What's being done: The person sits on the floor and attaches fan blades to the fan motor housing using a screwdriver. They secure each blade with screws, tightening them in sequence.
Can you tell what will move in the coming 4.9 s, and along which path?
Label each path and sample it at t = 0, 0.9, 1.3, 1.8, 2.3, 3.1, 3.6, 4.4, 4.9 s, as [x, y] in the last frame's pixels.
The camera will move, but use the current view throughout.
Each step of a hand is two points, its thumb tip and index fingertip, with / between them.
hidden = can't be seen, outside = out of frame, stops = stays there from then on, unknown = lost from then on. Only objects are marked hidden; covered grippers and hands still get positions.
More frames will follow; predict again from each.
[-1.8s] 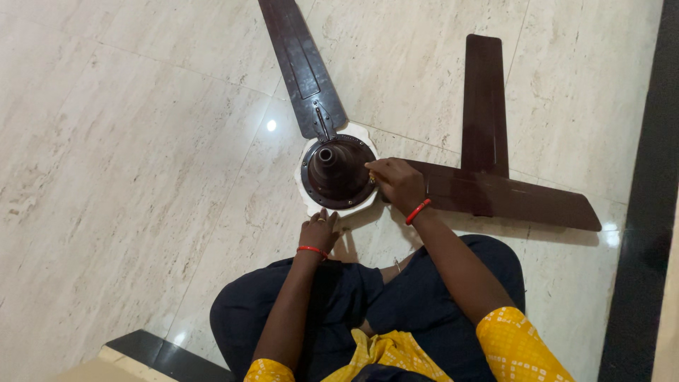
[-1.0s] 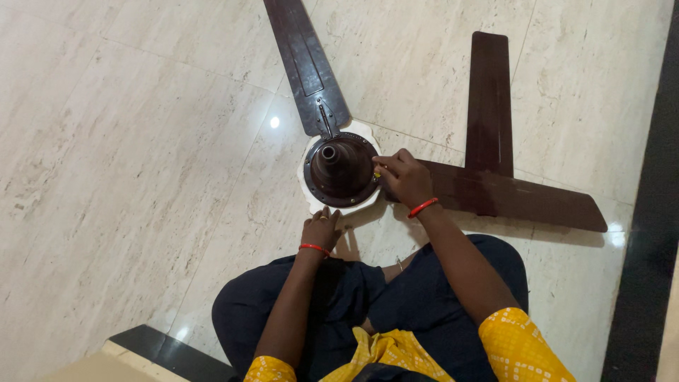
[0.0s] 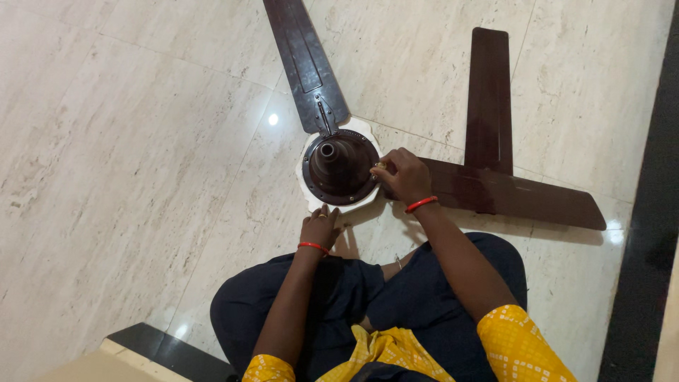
yellow-handled screwdriver: [378, 169] [376, 172] [374, 171] [382, 163] [377, 169] [370, 169] [375, 165] [407, 197] [410, 211]
left hand: [341, 231]/[337, 208] [342, 231]/[339, 208] [343, 232]/[339, 209] [342, 233]/[340, 209] [344, 234]/[340, 209] [343, 234]/[340, 209] [343, 234]/[340, 209] [343, 228]/[334, 195] [329, 208]/[304, 186]
right hand: [373, 168]/[385, 162] [371, 175]/[371, 160] [370, 170]/[366, 151] [367, 164]/[384, 159] [375, 176]/[372, 159] [370, 173]/[363, 160] [371, 169]/[372, 159] [410, 169]/[413, 166] [401, 187]/[397, 189]

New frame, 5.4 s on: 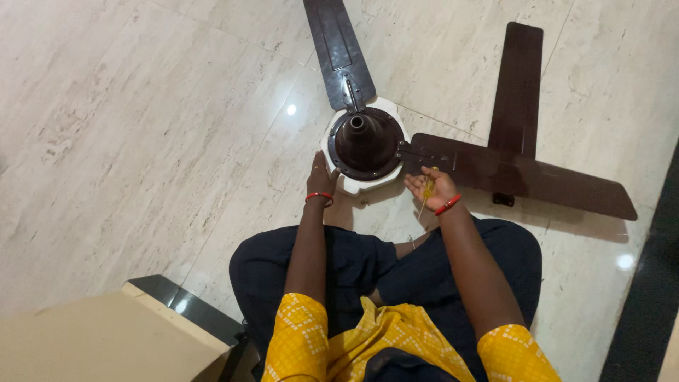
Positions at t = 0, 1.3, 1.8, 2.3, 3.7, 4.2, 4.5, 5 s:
yellow-handled screwdriver: [426, 194] [405, 189] [412, 174] [395, 179] hidden [395, 182] [396, 188] [405, 197]
left hand: [340, 169]/[320, 149] [339, 159]/[335, 151] [338, 161]/[333, 149] [344, 148]/[328, 139] [344, 159]/[321, 153] [332, 134]/[324, 110] stops
right hand: [424, 167]/[421, 173] [394, 182]/[398, 180] [402, 171]/[404, 162] [388, 173]/[415, 162] [395, 161]/[413, 157] [372, 190]/[410, 166] [373, 191]/[413, 167] [385, 192]/[388, 198]

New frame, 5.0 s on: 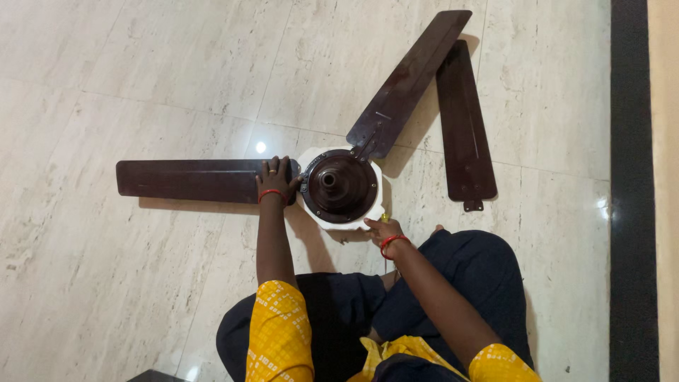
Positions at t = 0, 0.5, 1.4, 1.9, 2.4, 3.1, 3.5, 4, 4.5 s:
yellow-handled screwdriver: [385, 220] [381, 203] [369, 185] [374, 184] [375, 195] [494, 157] [464, 157] [471, 160] [454, 147]
ceiling fan motor with attached brown blades: [338, 186] [331, 174] [316, 175] [316, 175] [319, 177] [321, 163] stops
single brown fan blade: [463, 121] [463, 121] [463, 121] [463, 121] [463, 121] [463, 121] [465, 106] [459, 105] [446, 105]
left hand: [302, 179]/[285, 156] [294, 188]/[268, 172] [294, 208]/[258, 200] [309, 221]/[277, 199] [310, 221]/[281, 198] [336, 213]/[307, 194] [337, 216]/[306, 195] [338, 217]/[306, 195] [341, 218]/[312, 197]
right hand: [365, 219]/[370, 224] [368, 207]/[369, 197] [358, 199]/[367, 163] [361, 189]/[367, 165] [361, 198]/[362, 195] [479, 156]/[487, 164] [450, 164]/[490, 145] [453, 165]/[480, 164] [440, 151]/[449, 149]

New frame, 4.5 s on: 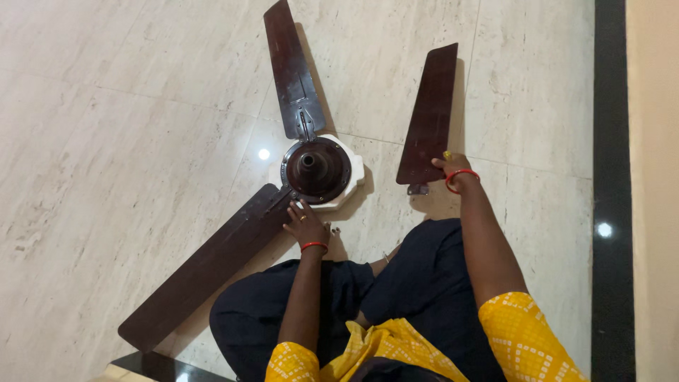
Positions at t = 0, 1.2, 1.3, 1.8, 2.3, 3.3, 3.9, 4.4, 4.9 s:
yellow-handled screwdriver: [447, 157] [416, 161] [414, 164] [423, 172] [439, 171] [451, 171] [439, 178] [429, 181] [420, 188]
ceiling fan motor with attached brown blades: [316, 170] [316, 170] [316, 170] [316, 170] [316, 170] [309, 163] [302, 165] stops
single brown fan blade: [431, 115] [365, 142] [361, 144] [399, 165] [418, 155] [462, 140] [444, 161] [436, 165] [435, 167]
small metal screw: [337, 230] hidden hidden hidden hidden hidden hidden [322, 217] hidden
left hand: [330, 223]/[301, 200] [332, 205]/[331, 201] [330, 205]/[332, 203] [336, 205]/[350, 204] [330, 200]/[330, 189] [342, 193]/[350, 178] [330, 223]/[330, 213] [330, 223]/[333, 220] [328, 224]/[329, 225]
right hand: [432, 161]/[442, 159] [400, 156]/[402, 157] [400, 159]/[405, 162] [400, 166]/[410, 171] [425, 154]/[422, 160] [440, 158]/[455, 158] [427, 158]/[428, 163] [420, 160]/[422, 163] [414, 167]/[416, 168]

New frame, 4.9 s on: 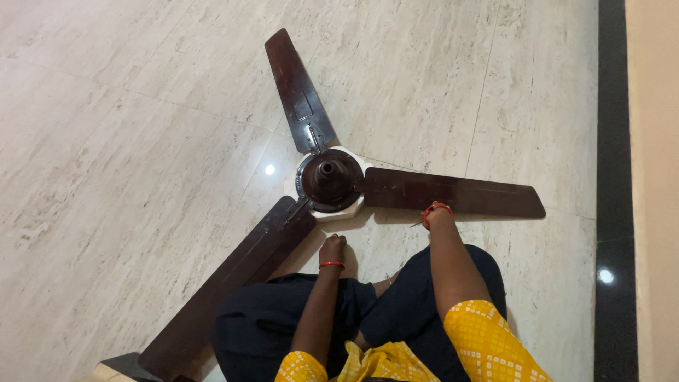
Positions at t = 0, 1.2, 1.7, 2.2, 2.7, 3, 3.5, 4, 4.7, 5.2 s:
yellow-handled screwdriver: [435, 213] [357, 230] [378, 211] [398, 203] [375, 182] [365, 183] [371, 195] [384, 194] [391, 192] [375, 187]
ceiling fan motor with attached brown blades: [330, 179] [330, 179] [330, 179] [330, 179] [322, 191] [323, 191] [326, 197] stops
single brown fan blade: [452, 194] [445, 197] [445, 197] [445, 197] [449, 207] [450, 209] [453, 211] [451, 211] [455, 229] [453, 229]
small metal screw: hidden [349, 234] [367, 213] [379, 199] hidden hidden hidden hidden hidden hidden
left hand: [341, 242]/[342, 243] [350, 236]/[347, 229] [346, 257]/[350, 249] [348, 237]/[343, 218] [323, 229]/[286, 189] [323, 237]/[290, 192] [321, 239]/[296, 191] [375, 249]/[368, 248] [365, 229]/[372, 234] [364, 228]/[370, 233]
right hand: [431, 193]/[432, 194] [348, 237]/[351, 234] [366, 214]/[368, 210] [381, 201]/[383, 195] [375, 190]/[372, 172] [368, 182]/[367, 178] [377, 191]/[374, 187] [388, 196]/[376, 192] [398, 197]/[385, 191] [367, 191]/[366, 186]

